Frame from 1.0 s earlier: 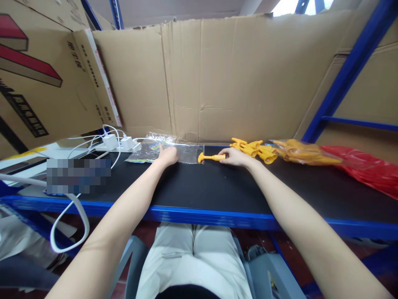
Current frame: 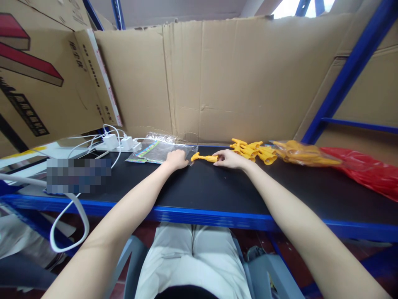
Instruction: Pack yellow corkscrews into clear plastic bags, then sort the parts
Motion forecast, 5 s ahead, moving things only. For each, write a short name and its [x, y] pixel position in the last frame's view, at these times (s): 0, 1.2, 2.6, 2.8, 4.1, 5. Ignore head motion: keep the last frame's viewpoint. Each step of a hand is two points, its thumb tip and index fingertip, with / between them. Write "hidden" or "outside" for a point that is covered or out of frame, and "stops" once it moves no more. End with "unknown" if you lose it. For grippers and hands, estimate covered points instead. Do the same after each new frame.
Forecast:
clear plastic bag with colorful header: [168, 153] [185, 157] [193, 154] [198, 157] [190, 156] [192, 159]
yellow corkscrew: [205, 158] [199, 159] [197, 154] [195, 157] [180, 160] [182, 161]
left hand: [188, 161]/[184, 160] [195, 150]/[195, 152] unknown
right hand: [214, 165]/[212, 157] [206, 163]/[204, 158] [207, 163]/[205, 155] [207, 164]/[204, 158] [243, 158]/[247, 154] [231, 155]/[235, 153]

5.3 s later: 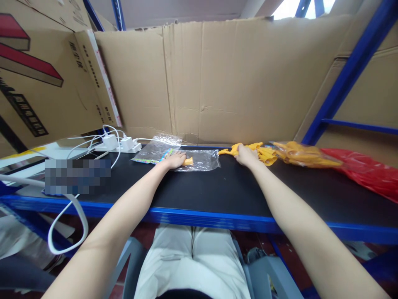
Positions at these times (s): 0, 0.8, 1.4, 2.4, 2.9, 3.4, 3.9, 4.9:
clear plastic bag with colorful header: [192, 159] [192, 159] [196, 164] [200, 166] stops
yellow corkscrew: [182, 162] [182, 162] [188, 165] [195, 170] [191, 169] [191, 168] [190, 168] [192, 170]
yellow corkscrew: [231, 152] [224, 158] [209, 156] [204, 159] [197, 158] stops
left hand: [185, 156]/[186, 154] [185, 155]/[186, 153] [194, 159]/[194, 153] [183, 145]/[184, 149] [183, 152]/[183, 151] [189, 155]/[190, 153] unknown
right hand: [236, 156]/[238, 149] [232, 163]/[231, 162] [212, 161]/[211, 158] [215, 167]/[215, 162] [209, 162]/[208, 155] [210, 167]/[210, 167] [210, 168]/[207, 168] [204, 171]/[200, 161]

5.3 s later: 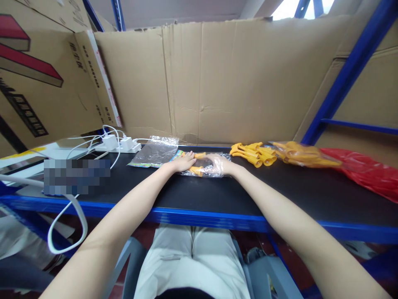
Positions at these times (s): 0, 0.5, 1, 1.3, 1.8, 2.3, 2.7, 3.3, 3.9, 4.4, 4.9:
clear plastic bag with colorful header: [200, 164] [190, 158] [190, 158] [190, 158] [190, 158] [190, 158] [190, 158] [195, 161] [194, 161] [199, 164] [199, 161]
yellow corkscrew: [192, 170] [184, 165] [184, 165] [184, 165] [184, 165] [184, 165] [184, 165] [184, 168] [184, 168] [188, 170] [193, 167]
yellow corkscrew: [196, 156] [185, 152] [185, 152] [185, 152] [185, 152] [185, 152] [185, 152] [189, 157] [189, 158] [194, 160] [194, 158]
yellow corkscrew: hidden hidden [242, 147] [239, 140] [216, 151] [218, 151] [213, 156] [212, 153] [212, 153] [205, 158] [201, 155]
left hand: [196, 159]/[194, 154] [185, 155]/[184, 150] [186, 155]/[183, 150] [186, 155]/[184, 151] [186, 156]/[185, 150] [186, 155]/[184, 150] [186, 155]/[185, 151] [188, 155]/[188, 156] [188, 155]/[187, 160] [190, 148]/[190, 147] [193, 152]/[193, 147]
right hand: [203, 171]/[201, 160] [243, 157]/[246, 154] [245, 151]/[244, 150] [238, 142]/[238, 142] [217, 147]/[217, 147] [221, 140]/[229, 137] [219, 152]/[220, 153] [220, 148]/[223, 155] [221, 149]/[222, 155] [215, 158]/[215, 161] [213, 155]/[213, 154]

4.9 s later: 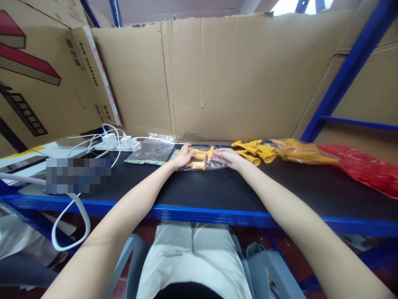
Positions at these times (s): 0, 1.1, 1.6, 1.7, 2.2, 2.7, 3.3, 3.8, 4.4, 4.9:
yellow corkscrew: [195, 156] hidden hidden hidden [188, 155] [187, 155] [187, 155] hidden hidden hidden
yellow corkscrew: [201, 153] [198, 156] [196, 155] [195, 154] [194, 152] [194, 152] [192, 152] hidden hidden hidden
yellow corkscrew: [248, 157] [248, 157] [247, 157] [247, 156] [235, 161] [232, 153] [214, 155] [201, 156] [195, 157] [196, 157]
left hand: [193, 150]/[194, 145] [197, 157]/[193, 158] [193, 156]/[190, 157] [192, 156]/[189, 156] [178, 146]/[180, 146] [169, 144]/[172, 145] [173, 145]/[175, 147] [177, 146]/[178, 148] stops
right hand: [213, 153]/[213, 152] [210, 159]/[208, 159] [241, 148]/[240, 147] [243, 154]/[242, 153] [237, 161]/[228, 158] [238, 156]/[238, 156] [218, 159]/[219, 159] [210, 162]/[206, 159] [210, 163]/[207, 162] [215, 154]/[209, 155]

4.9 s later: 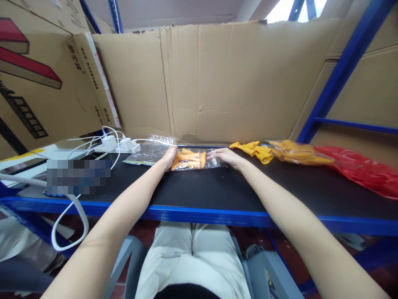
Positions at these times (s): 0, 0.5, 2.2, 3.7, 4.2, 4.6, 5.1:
yellow corkscrew: hidden [244, 147] [231, 160] [199, 160] [199, 160] stops
left hand: [178, 147]/[179, 149] [181, 147]/[182, 148] [182, 146]/[184, 147] [190, 152]/[189, 150] [186, 146]/[188, 149] [187, 148]/[187, 149] [186, 151]/[191, 148]
right hand: [213, 155]/[207, 156] [242, 146]/[243, 143] [230, 162]/[226, 156] [209, 161]/[207, 159] [214, 160]/[211, 159] [216, 161]/[214, 162] [218, 153]/[219, 154]

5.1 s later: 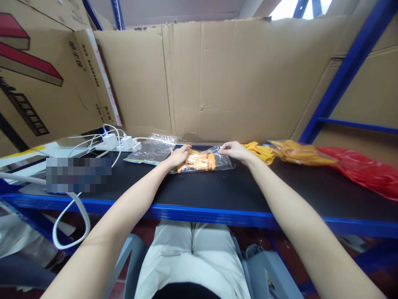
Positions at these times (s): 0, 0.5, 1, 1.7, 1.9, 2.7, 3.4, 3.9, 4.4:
clear plastic bag with colorful header: [203, 160] [209, 162] [212, 170] [209, 173] [209, 173] [204, 176] [203, 176] [199, 176] [198, 176]
left hand: [187, 150]/[192, 147] [191, 147]/[194, 152] [192, 152]/[191, 157] [189, 154]/[185, 158] [187, 154]/[185, 157] [190, 153]/[188, 152] [186, 156]/[190, 155] [182, 154]/[188, 158] [188, 147]/[195, 150]
right hand: [219, 153]/[221, 154] [228, 152]/[234, 160] [219, 154]/[219, 155] [218, 154]/[219, 155] [218, 154]/[219, 155] [217, 155]/[216, 154] [221, 158]/[220, 156] [215, 154]/[221, 164] [209, 157]/[211, 159]

